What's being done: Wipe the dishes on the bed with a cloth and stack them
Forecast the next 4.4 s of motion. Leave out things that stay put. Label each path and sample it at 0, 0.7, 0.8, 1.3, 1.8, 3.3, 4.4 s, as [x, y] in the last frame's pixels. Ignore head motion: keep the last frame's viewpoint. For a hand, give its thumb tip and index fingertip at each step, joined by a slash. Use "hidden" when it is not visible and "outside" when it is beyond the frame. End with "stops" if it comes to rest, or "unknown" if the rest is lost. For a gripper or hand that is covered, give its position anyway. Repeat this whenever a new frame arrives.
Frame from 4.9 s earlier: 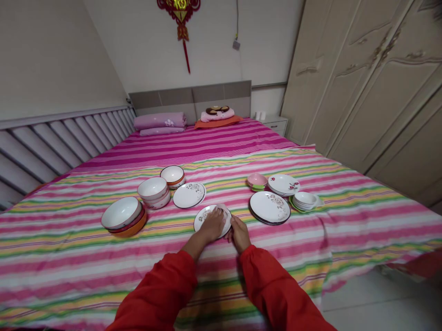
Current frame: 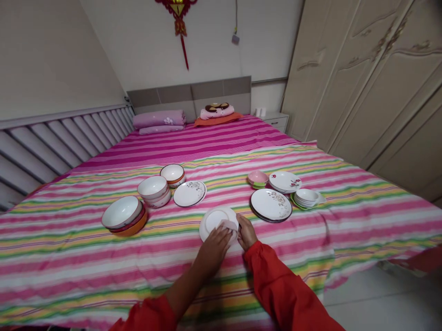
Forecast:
pale pink cloth: [230, 229] [226, 205] [237, 210] [206, 230] [222, 209] [187, 233] [186, 232]
white floral plate with dark rim: [219, 227] [220, 226] [220, 226] [218, 225] [220, 224] [216, 230] [271, 204]
left hand: [227, 244]/[233, 233] [228, 208]/[231, 202] [235, 214]/[239, 206] [204, 247]/[212, 237] [223, 212]/[225, 203] [183, 227]/[187, 226] [183, 227]/[186, 228]
right hand: [235, 213]/[236, 220] [236, 211]/[237, 219] [235, 212]/[237, 220] [235, 212]/[235, 220] [236, 211]/[236, 219] [228, 225]/[233, 232] [278, 221]/[270, 218]

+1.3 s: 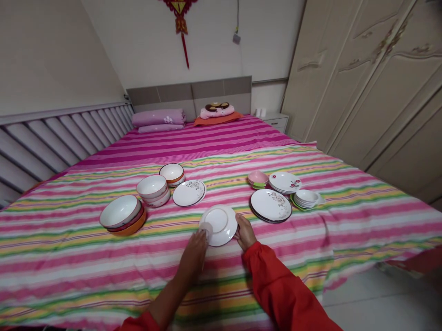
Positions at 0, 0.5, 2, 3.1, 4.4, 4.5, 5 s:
pale pink cloth: [206, 230] [222, 209] [186, 233] stops
white floral plate with dark rim: [218, 225] [220, 224] [216, 230] [272, 204] stops
left hand: [204, 247]/[212, 237] [223, 212]/[225, 203] [183, 227]/[186, 225] stops
right hand: [235, 212]/[235, 220] [237, 211]/[237, 219] [228, 225]/[234, 232] [279, 221]/[271, 218] [197, 194]/[203, 198] [197, 196]/[201, 197] [202, 197]/[207, 194]

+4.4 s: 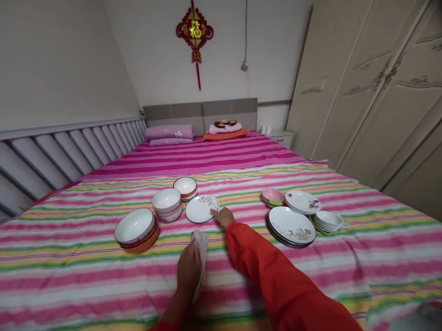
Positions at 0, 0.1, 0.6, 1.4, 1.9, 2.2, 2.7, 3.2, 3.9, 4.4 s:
pale pink cloth: [201, 252] [201, 251] [201, 252] [199, 250] [241, 234] [235, 250] [237, 232] [220, 245] [241, 247] [223, 227]
white floral plate with dark rim: [202, 209] [201, 209] [205, 211] [231, 241] stops
left hand: [195, 247]/[198, 243] [195, 247]/[198, 242] [196, 247]/[199, 243] [196, 240]/[200, 243] [242, 235]/[239, 227] [236, 263]/[239, 252] [237, 234]/[235, 224] [221, 257]/[223, 247] [243, 262]/[243, 250] [230, 233]/[229, 224]
right hand: [211, 210]/[216, 214] [210, 212]/[215, 213] [217, 213]/[221, 211] [245, 238]/[243, 232] [249, 234]/[242, 233] [250, 235]/[242, 235] [249, 234]/[241, 234] [248, 236]/[241, 234] [248, 236]/[243, 238] [247, 235]/[242, 237]

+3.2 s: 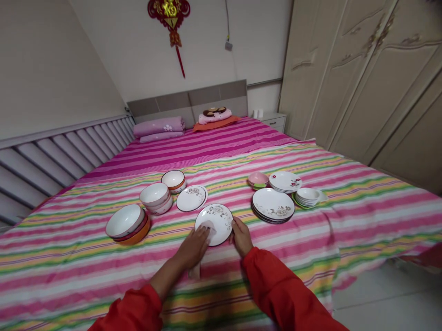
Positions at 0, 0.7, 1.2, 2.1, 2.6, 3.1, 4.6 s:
pale pink cloth: [208, 230] [227, 229] [211, 214] [192, 228] [204, 215] [234, 230] [211, 221]
white floral plate with dark rim: [214, 224] [215, 225] [214, 223] [211, 217] [217, 232] stops
left hand: [208, 241]/[212, 231] [227, 242]/[229, 232] [217, 219]/[217, 211] [200, 209]/[201, 207] [207, 214]/[207, 209] [235, 242]/[240, 231] [212, 229]/[215, 218]
right hand: [230, 219]/[226, 218] [230, 219]/[228, 221] [230, 219]/[227, 221] [231, 217]/[228, 215] [231, 221]/[233, 226] stops

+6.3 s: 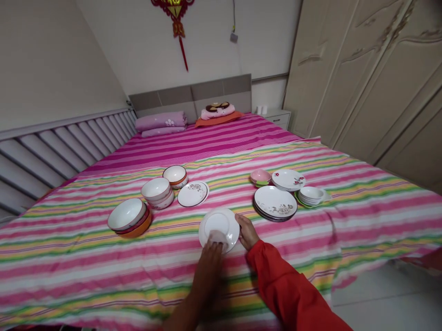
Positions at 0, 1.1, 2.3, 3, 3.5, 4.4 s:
pale pink cloth: [218, 239] [215, 228] [190, 237] stops
white floral plate with dark rim: [220, 230] [221, 229] [217, 226] [272, 202] [274, 200] [276, 200]
left hand: [216, 259]/[225, 244] [213, 244]/[218, 225] [186, 224]/[187, 226] stops
right hand: [234, 214]/[235, 220] [236, 212]/[237, 220] [236, 222]/[242, 233] [284, 209]/[288, 220] [288, 207]/[290, 222] [200, 198]/[205, 198]

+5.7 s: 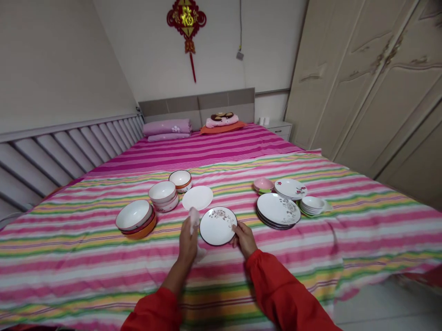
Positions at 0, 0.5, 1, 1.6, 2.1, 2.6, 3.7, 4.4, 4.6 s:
pale pink cloth: [195, 226] [233, 222] [212, 218] [219, 240] [228, 220] [219, 229] [236, 220] [224, 211] [221, 208]
left hand: [197, 222]/[196, 217] [240, 236]/[237, 220] [215, 228]/[214, 216] [219, 249]/[223, 234] [234, 227]/[231, 214] [212, 239]/[221, 227] [236, 229]/[240, 219] unknown

